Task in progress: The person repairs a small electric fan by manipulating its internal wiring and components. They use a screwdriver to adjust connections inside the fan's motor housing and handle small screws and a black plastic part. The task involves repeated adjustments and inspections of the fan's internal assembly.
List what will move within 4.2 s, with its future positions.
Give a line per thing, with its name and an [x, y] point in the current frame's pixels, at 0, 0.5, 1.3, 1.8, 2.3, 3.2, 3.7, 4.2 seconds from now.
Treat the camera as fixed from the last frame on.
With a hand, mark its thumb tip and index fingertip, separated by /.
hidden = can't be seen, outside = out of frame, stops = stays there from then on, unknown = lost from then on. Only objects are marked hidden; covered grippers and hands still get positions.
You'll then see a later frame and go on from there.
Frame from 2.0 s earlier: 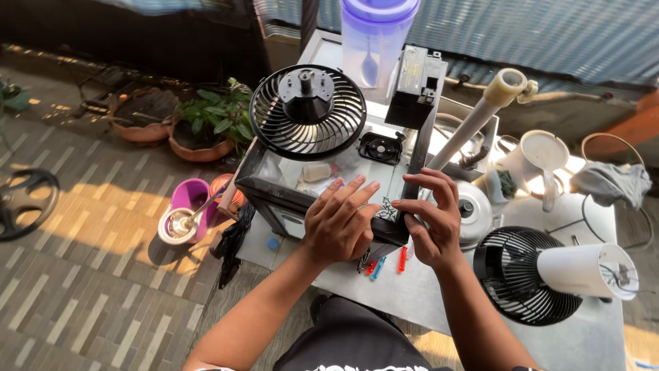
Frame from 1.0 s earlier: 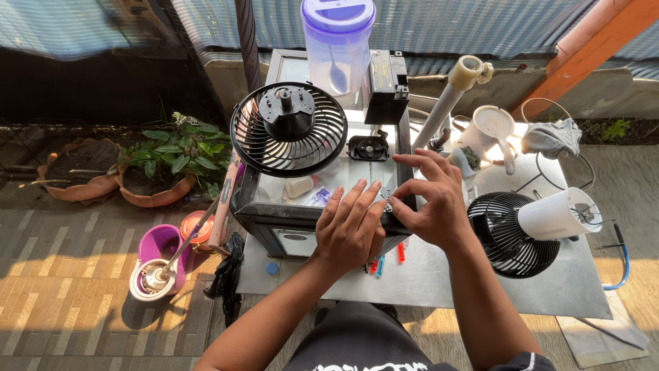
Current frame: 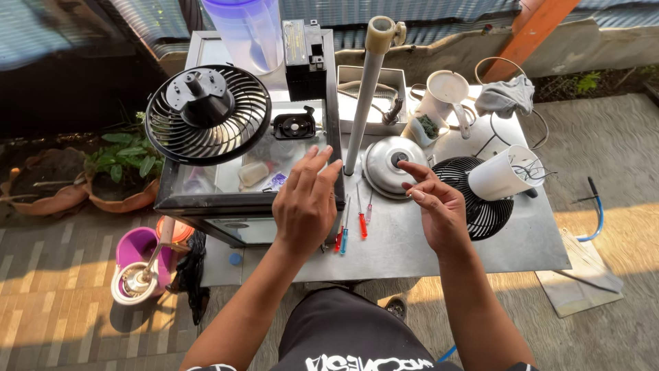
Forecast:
screwdriver with dark blue handle: [529, 191] [529, 191] [529, 191] [529, 191] [529, 191] [517, 179] [575, 156] [602, 158]
small silver screw: [408, 192] [428, 209] [504, 245] [540, 252] [585, 230] [593, 183] [593, 178] [597, 182]
left hand: [329, 175]/[337, 165] [342, 231]/[351, 229] [505, 251]/[509, 242] [544, 257]/[550, 251] [583, 234]/[582, 231] [596, 186]/[591, 186] [594, 181]/[588, 181] [598, 185]/[591, 185]
right hand: [416, 193]/[411, 196] [437, 208]/[431, 211] [505, 241]/[497, 244] [539, 251]/[532, 251] [572, 202]/[565, 193] [530, 186]/[528, 180] [595, 142]/[582, 141] [625, 141]/[609, 136]

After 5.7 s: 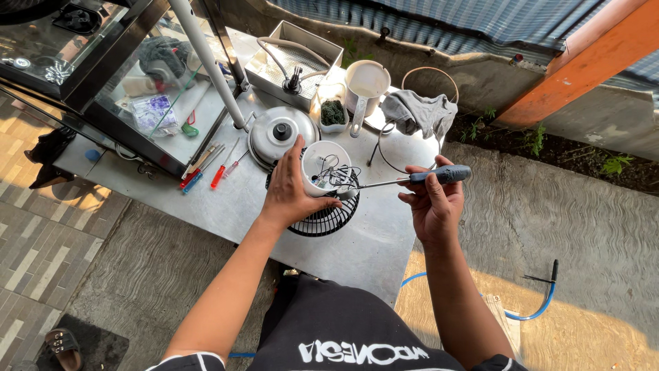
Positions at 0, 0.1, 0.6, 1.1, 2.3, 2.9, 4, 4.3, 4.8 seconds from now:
fan with white housing and black grille: [321, 182] [322, 182] [318, 192] [313, 191] [315, 191] [304, 189] [312, 190] stops
screwdriver with dark blue handle: [416, 179] [413, 178] [369, 183] [347, 185] [295, 189] [285, 180] [276, 167] stops
small silver screw: [352, 189] [350, 186] [310, 190] [290, 183] hidden hidden hidden hidden hidden
left hand: [341, 208]/[299, 138] [342, 202]/[309, 142] [320, 211]/[310, 156] [296, 203]/[300, 154] [289, 207]/[311, 160] [274, 211]/[294, 162] [293, 208]/[307, 158] stops
right hand: [433, 175]/[438, 157] [429, 174]/[435, 156] [376, 180]/[389, 162] [351, 183]/[369, 169] [277, 190]/[287, 168] [270, 185]/[280, 156] [282, 172]/[269, 146] [270, 178]/[270, 153] [280, 173]/[271, 155]

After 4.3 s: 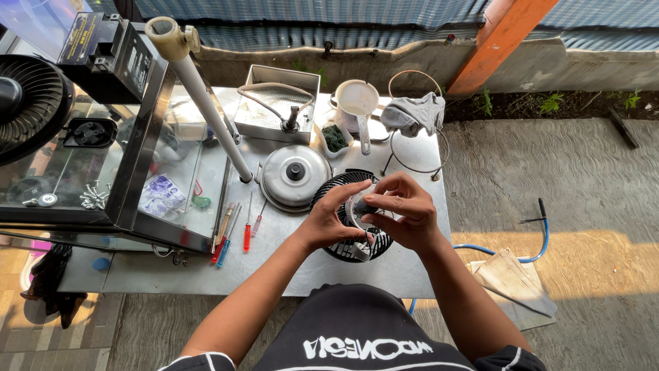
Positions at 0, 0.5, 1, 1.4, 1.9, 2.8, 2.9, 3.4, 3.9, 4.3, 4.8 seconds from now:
fan with white housing and black grille: [356, 214] [356, 214] [358, 216] [360, 216] [360, 215] [362, 211] [363, 211] [368, 208] [378, 202] stops
screwdriver with dark blue handle: [364, 206] [361, 205] [366, 208] [365, 208] [369, 207] [371, 209] [372, 210] [398, 215] [409, 222] [405, 235] [405, 231]
left hand: [369, 242]/[368, 184] [369, 241]/[365, 185] [369, 243]/[368, 185] [370, 241]/[370, 185] [375, 242]/[374, 185] [376, 233]/[373, 179] [378, 235]/[374, 179] [385, 238]/[388, 184] [390, 236]/[403, 192] [396, 229]/[399, 186] [397, 229]/[401, 186]
right hand: [362, 219]/[365, 196] [369, 212]/[365, 198] [367, 215]/[370, 200] [368, 219]/[368, 204] [369, 219]/[375, 201] [367, 223]/[382, 207] [368, 222]/[384, 204] [420, 228]/[402, 212] [420, 243]/[404, 228] [407, 244]/[401, 230] [412, 242]/[404, 227]

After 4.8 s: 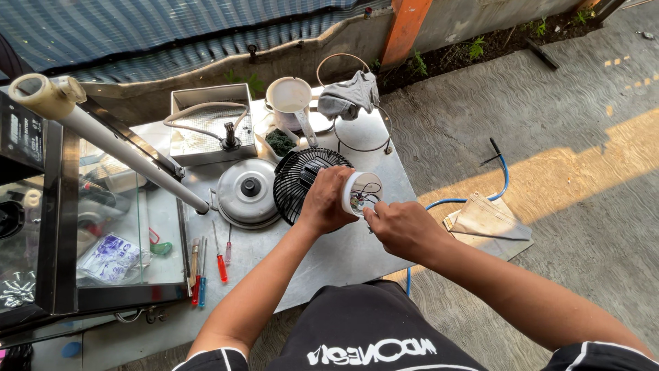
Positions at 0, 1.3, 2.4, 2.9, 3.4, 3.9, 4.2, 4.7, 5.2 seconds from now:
fan with white housing and black grille: [337, 191] [337, 196] [335, 191] [350, 190] [358, 203] [347, 209] [337, 202] [348, 194] [349, 194]
screwdriver with dark blue handle: [370, 214] [376, 225] [417, 162] [376, 171] stops
left hand: [363, 213]/[353, 171] [368, 215]/[357, 177] [367, 209]/[344, 169] [381, 200]/[350, 166] [389, 209]/[353, 183] [390, 208]/[352, 183] [375, 195]/[331, 178] [376, 193]/[322, 180] [377, 203]/[319, 187]
right hand: [380, 223]/[368, 209] [379, 234]/[376, 224] [424, 171]/[420, 166] [383, 182]/[381, 165] [364, 184]/[352, 179] [369, 183]/[355, 175] [367, 179]/[353, 173] [370, 169]/[360, 171] [379, 170]/[369, 166]

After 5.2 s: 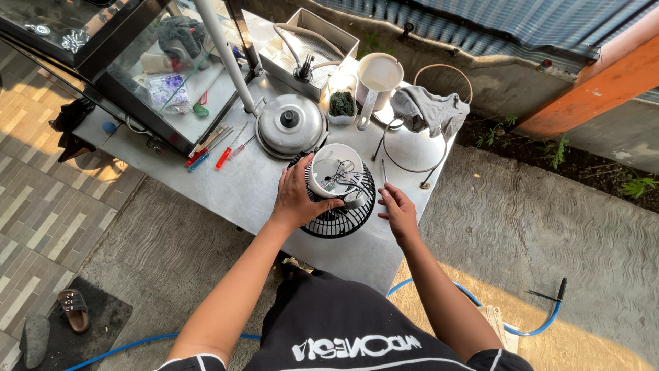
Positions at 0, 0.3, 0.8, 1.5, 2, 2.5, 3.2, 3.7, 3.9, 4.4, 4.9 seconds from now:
left hand: [343, 207]/[311, 155] [336, 213]/[306, 160] [264, 199]/[265, 191] [121, 210]/[123, 206] [86, 187]/[91, 176] [57, 115]/[66, 118] [42, 40]/[48, 24] [29, 40]/[39, 23] [31, 43]/[37, 29] [34, 48]/[51, 33] [30, 46]/[49, 26]
right hand: [384, 193]/[384, 184] [389, 194]/[387, 193] [339, 236]/[325, 224] [189, 211]/[183, 206] [189, 180]/[176, 175] [154, 88]/[144, 81] [78, 43]/[64, 26] [73, 42]/[61, 29] [76, 46]/[64, 32] [73, 42]/[58, 29] [74, 44]/[63, 32]

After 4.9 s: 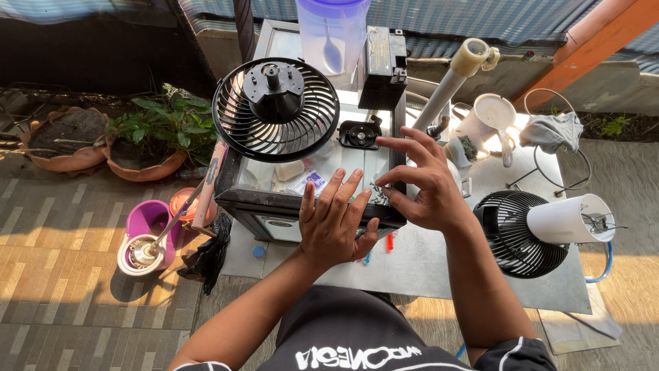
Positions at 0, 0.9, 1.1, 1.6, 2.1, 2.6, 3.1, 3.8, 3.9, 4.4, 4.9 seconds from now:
small silver screw: hidden [374, 189] [376, 190] [414, 181] [457, 229] [564, 293] [657, 332] [645, 308] [641, 303] outside outside
left hand: [373, 217]/[366, 189] [374, 220]/[373, 196] [375, 221]/[372, 197] [379, 229]/[378, 219] [447, 272]/[453, 268] [563, 298]/[577, 293] outside [648, 312]/outside [648, 306]/outside outside outside
right hand: [386, 196]/[382, 189] [383, 201]/[377, 191] [382, 198]/[378, 189] [416, 189]/[416, 181] [466, 235]/[464, 229] [559, 298]/[556, 293] [649, 335]/[638, 332] [634, 311]/[627, 309] [629, 306]/[622, 304] [575, 237]/[570, 233] [563, 222]/[557, 215]

